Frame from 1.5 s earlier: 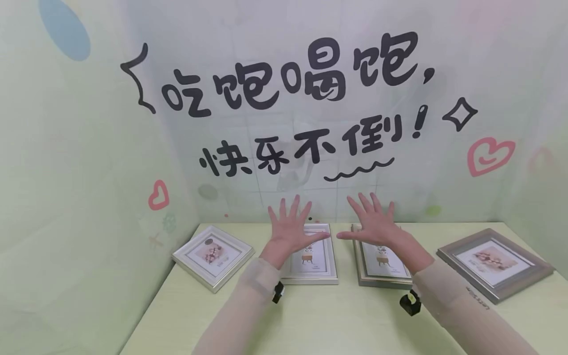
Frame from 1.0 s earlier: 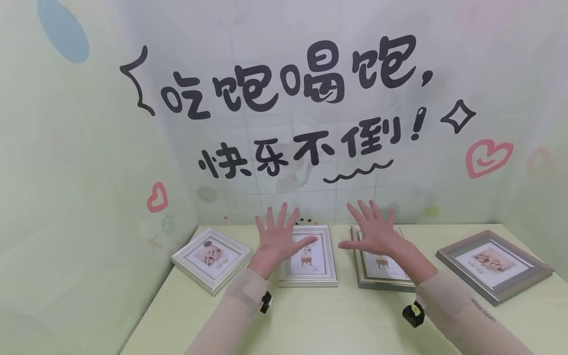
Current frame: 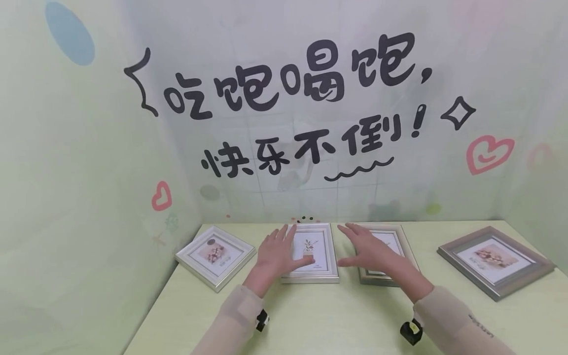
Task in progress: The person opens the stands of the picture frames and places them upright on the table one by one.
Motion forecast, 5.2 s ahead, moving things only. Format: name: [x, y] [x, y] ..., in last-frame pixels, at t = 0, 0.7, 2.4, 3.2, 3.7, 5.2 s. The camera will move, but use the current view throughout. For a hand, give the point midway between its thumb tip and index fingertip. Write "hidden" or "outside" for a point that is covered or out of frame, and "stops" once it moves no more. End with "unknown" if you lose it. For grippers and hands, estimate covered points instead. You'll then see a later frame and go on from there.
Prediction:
white-silver picture frame with plant print: [310, 252] [310, 252] [308, 253] [307, 238] [304, 232] [300, 239]
left hand: [296, 241] [290, 257] [273, 270] [275, 263] [270, 257] [304, 221]
right hand: [330, 244] [325, 260] [326, 272] [328, 258] [325, 249] [316, 257]

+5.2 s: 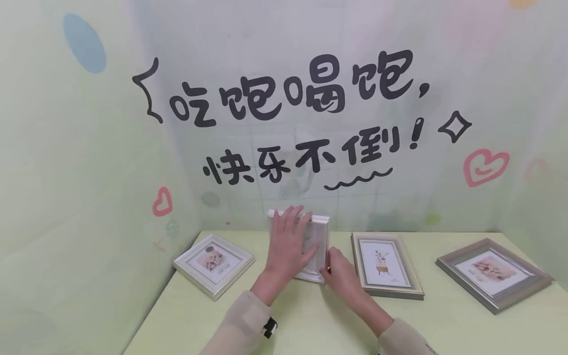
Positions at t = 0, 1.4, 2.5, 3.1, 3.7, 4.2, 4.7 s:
white-silver picture frame with plant print: [300, 247] [292, 258] [291, 259] [294, 262] stops
left hand: [305, 228] [298, 249] [289, 248] stops
right hand: [316, 265] [309, 289] [287, 247] [291, 247] [293, 248] [303, 267] [298, 292]

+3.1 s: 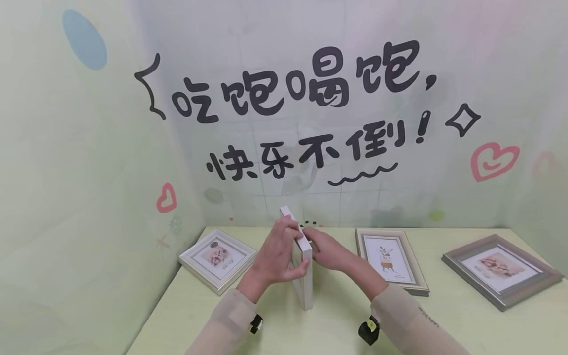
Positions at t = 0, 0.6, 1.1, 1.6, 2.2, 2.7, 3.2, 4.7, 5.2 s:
white-silver picture frame with plant print: [297, 258] [299, 259] [298, 258] [298, 258] [299, 258] [296, 257] [299, 247] [307, 231] [307, 231]
left hand: [295, 246] [298, 245] [296, 245] [295, 246] [295, 244] [267, 228] [272, 239] [278, 237] [274, 230]
right hand: [294, 244] [297, 244] [307, 263] [301, 289] [298, 290] [300, 287] [320, 273] [324, 254] [333, 247]

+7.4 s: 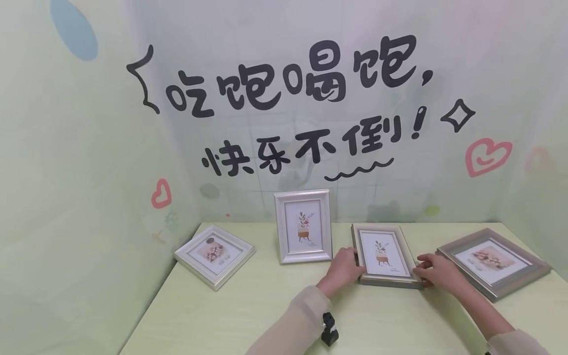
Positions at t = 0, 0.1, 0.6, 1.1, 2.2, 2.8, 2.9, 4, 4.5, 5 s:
gold-gray picture frame with plant print: [382, 253] [382, 254] [383, 253] [382, 244] [390, 239] [388, 243] [387, 243] [379, 250] [375, 251] [370, 254]
left hand: [352, 261] [352, 262] [353, 269] [349, 258] [349, 245] [348, 242] [348, 242] [377, 236] [379, 245] [367, 247]
right hand: [408, 263] [407, 263] [406, 265] [406, 259] [410, 263] [402, 264] [400, 268] [384, 273] [375, 281] [366, 283]

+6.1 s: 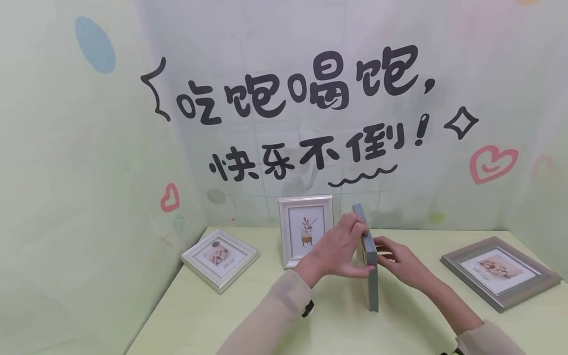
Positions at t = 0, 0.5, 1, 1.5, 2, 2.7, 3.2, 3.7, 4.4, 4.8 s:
gold-gray picture frame with plant print: [367, 257] [368, 257] [367, 257] [366, 256] [367, 256] [367, 257] [368, 257] [371, 257] [377, 254] [383, 249]
left hand: [362, 250] [362, 250] [362, 250] [362, 250] [362, 249] [364, 249] [364, 250] [364, 233] [348, 228] [350, 232]
right hand: [361, 248] [363, 249] [362, 250] [362, 249] [367, 250] [369, 276] [367, 283] [369, 281] [382, 277] [400, 274]

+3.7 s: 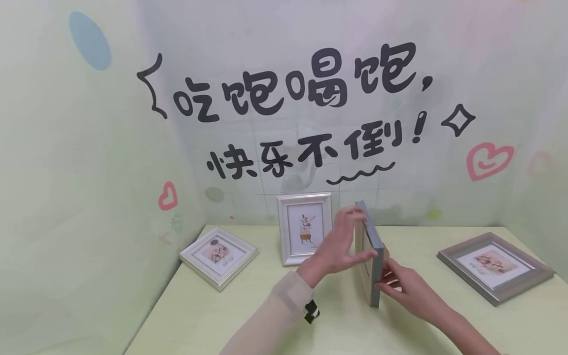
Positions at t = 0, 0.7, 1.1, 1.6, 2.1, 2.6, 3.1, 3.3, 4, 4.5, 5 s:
gold-gray picture frame with plant print: [369, 254] [375, 251] [381, 246] [384, 236] [384, 227] [384, 226] [394, 228] stops
left hand: [362, 230] [346, 226] [348, 229] [352, 236] [352, 232] [357, 234] [369, 242] [369, 242] [334, 254] [250, 257] [199, 268]
right hand: [367, 278] [380, 274] [397, 271] [401, 253] [393, 244] [395, 245] [405, 241] [411, 241] [395, 243] [308, 258] [244, 255]

